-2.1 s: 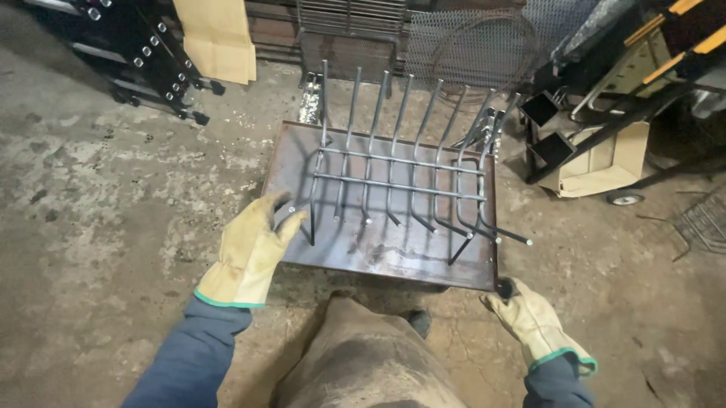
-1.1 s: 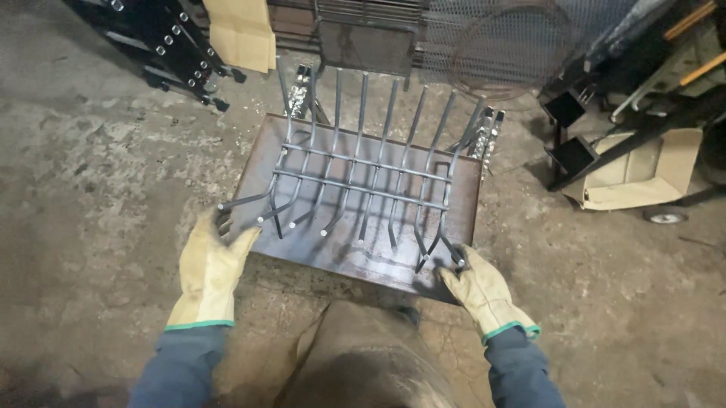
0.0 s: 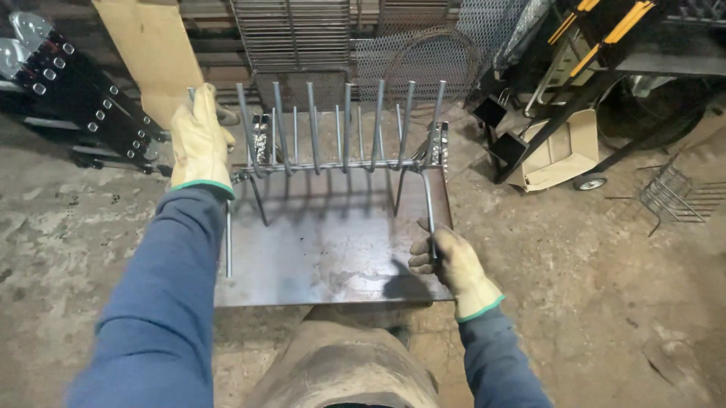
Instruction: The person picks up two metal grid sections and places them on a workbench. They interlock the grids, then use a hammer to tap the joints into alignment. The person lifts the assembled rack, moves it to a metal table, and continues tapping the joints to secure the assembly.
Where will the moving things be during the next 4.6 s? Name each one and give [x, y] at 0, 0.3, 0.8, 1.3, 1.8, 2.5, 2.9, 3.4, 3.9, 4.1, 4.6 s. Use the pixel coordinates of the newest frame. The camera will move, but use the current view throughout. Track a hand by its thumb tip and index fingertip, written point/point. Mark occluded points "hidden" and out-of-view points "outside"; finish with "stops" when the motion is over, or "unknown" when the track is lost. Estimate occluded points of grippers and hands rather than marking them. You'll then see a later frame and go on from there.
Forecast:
bent steel rod rack: [329, 165] [326, 170] [323, 177] [343, 207] [341, 184] [360, 191] [359, 203] [350, 205] [319, 200] [360, 213] [335, 205]
left hand: [204, 89]/[215, 109] [202, 87]/[217, 109] [227, 138]/[194, 138] [260, 211]/[265, 226] [354, 178]/[354, 154] [422, 187]/[426, 178] [423, 178]/[431, 153] [417, 178]/[421, 155] [366, 155]/[363, 127] [358, 167]/[337, 109] [397, 188]/[369, 181]
right hand: [454, 228]/[419, 225] [433, 240]/[418, 235] [423, 215]/[412, 225] [445, 209]/[439, 211] [425, 192]/[436, 197] [427, 188]/[439, 199] [427, 186]/[443, 200] [416, 181]/[434, 188] [452, 188]/[438, 217] [470, 195]/[444, 217] [495, 144]/[468, 158]

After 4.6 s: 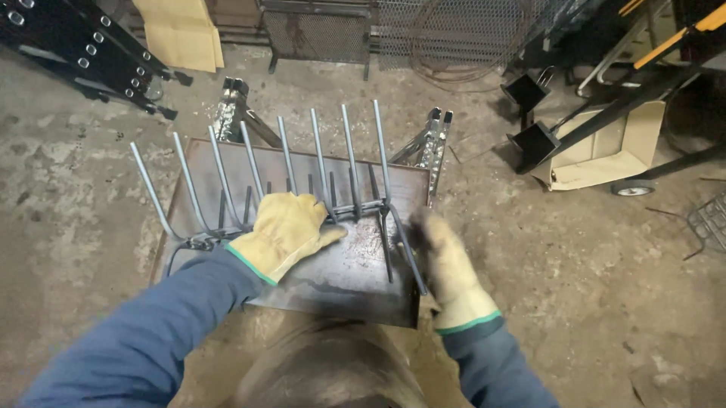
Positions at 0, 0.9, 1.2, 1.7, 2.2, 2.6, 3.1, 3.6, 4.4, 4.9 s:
bent steel rod rack: [297, 215] [277, 216] [269, 216] [272, 239] [263, 215] [235, 230] [223, 238] [222, 239] [222, 239] [257, 263]
left hand: [341, 239]/[314, 221] [322, 228]/[309, 226] [322, 231]/[306, 229] [177, 169]/[149, 152] [133, 160]/[158, 178] [144, 268]/[148, 251] [125, 293]/[122, 264] [122, 345]/[127, 335] [185, 208]/[182, 188] [188, 241]/[193, 226]
right hand: [458, 219]/[434, 213] [495, 225]/[467, 205] [451, 219]/[433, 203] [401, 191]/[386, 188] [414, 224]/[404, 226] [350, 298]/[354, 284] [347, 319]/[366, 296] [399, 342]/[394, 326] [220, 322]/[251, 290] [192, 340]/[217, 319]

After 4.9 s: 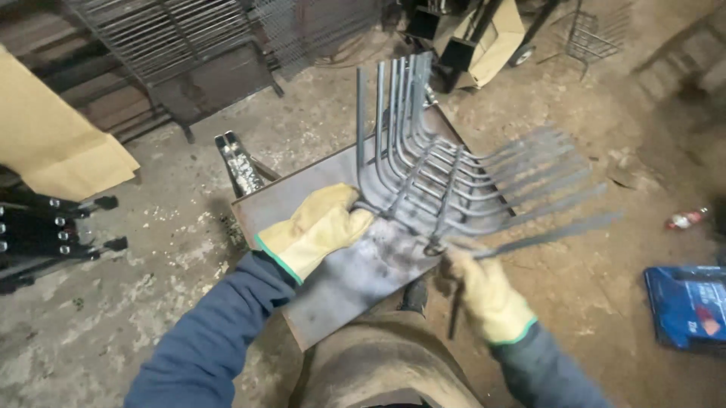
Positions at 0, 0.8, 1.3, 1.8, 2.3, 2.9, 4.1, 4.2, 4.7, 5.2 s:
bent steel rod rack: [437, 181] [424, 172] [408, 209] [381, 181] [336, 184] [348, 185] stops
left hand: [369, 215]/[352, 213] [333, 230]/[340, 259] [342, 267]/[339, 274] [297, 209]/[291, 215] [255, 222]/[250, 227] [275, 225]/[284, 235] outside outside outside outside
right hand: [449, 259]/[437, 249] [490, 245]/[472, 239] [538, 219]/[570, 167] [415, 216]/[462, 182] [374, 310]/[371, 274] [473, 180]/[471, 161] [512, 329]/[526, 327] [518, 334]/[531, 332] [512, 315]/[528, 313] [497, 316]/[511, 322]

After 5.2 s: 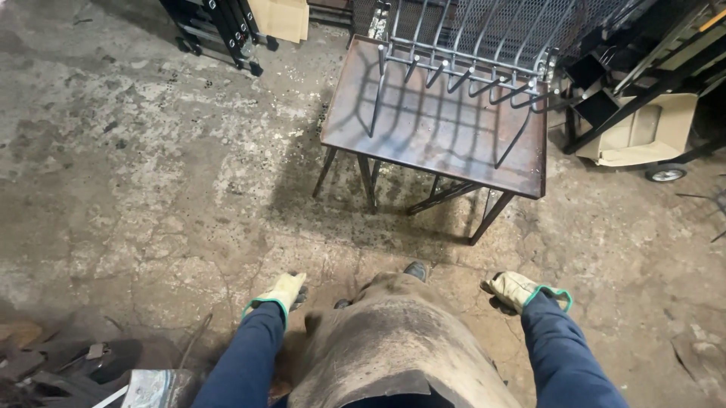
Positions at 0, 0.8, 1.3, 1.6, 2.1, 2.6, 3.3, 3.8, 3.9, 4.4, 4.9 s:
bent steel rod rack: [461, 62] [461, 62] [475, 55] [473, 70] [482, 23] [481, 32] [460, 42] [464, 14] [459, 17] [459, 11] outside
left hand: [305, 273]/[305, 281] [360, 243]/[352, 250] [365, 260]/[355, 267] [358, 259]/[349, 264] [344, 205]/[336, 210] [365, 124]/[362, 128] outside outside outside outside outside
right hand: [483, 279]/[491, 295] [521, 212]/[531, 214] [565, 109]/[560, 103] [552, 129]/[558, 110] outside outside outside/[493, 0] outside outside outside outside

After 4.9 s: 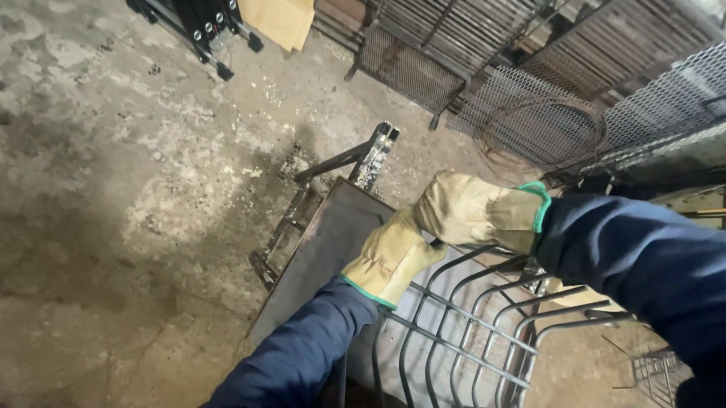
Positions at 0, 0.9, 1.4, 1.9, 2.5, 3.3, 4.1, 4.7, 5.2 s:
bent steel rod rack: [450, 326] [505, 384] [505, 384] [491, 343] [481, 322] [476, 325] [478, 336] [475, 332] [464, 325]
left hand: [443, 243]/[433, 215] [390, 239]/[371, 220] [429, 265]/[398, 218] [465, 293]/[451, 232] [472, 262]/[432, 208] [457, 261]/[433, 228] [442, 232]/[435, 209] [428, 221]/[411, 194] [445, 237]/[420, 202]
right hand: [438, 212]/[447, 202] [578, 292]/[630, 242] [578, 336]/[563, 249] [469, 237]/[459, 217] [492, 248]/[502, 242] [574, 271]/[580, 223] [431, 222]/[413, 203] [453, 222]/[454, 215] [477, 199]/[464, 181]

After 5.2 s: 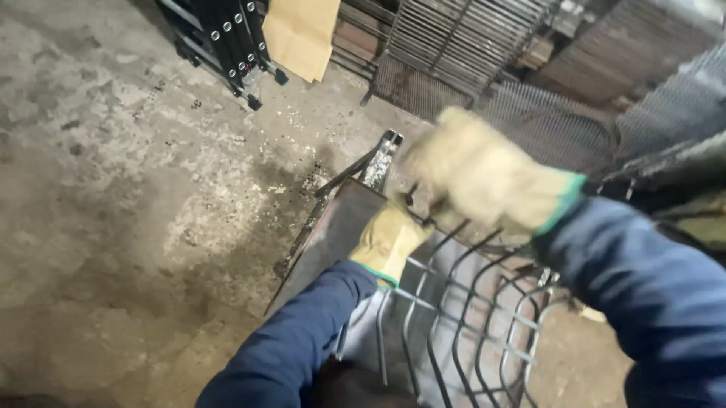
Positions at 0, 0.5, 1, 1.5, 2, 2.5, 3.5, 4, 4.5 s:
bent steel rod rack: [454, 304] [468, 298] [468, 298] [468, 298] [467, 302] [466, 313] [513, 336] stops
left hand: [436, 223]/[414, 193] [369, 212]/[342, 188] [361, 212]/[341, 190] [450, 263]/[428, 223] [503, 265]/[474, 232] [496, 253]/[482, 222] [512, 287]/[493, 249] [482, 389]/[456, 323] [424, 350]/[411, 336]

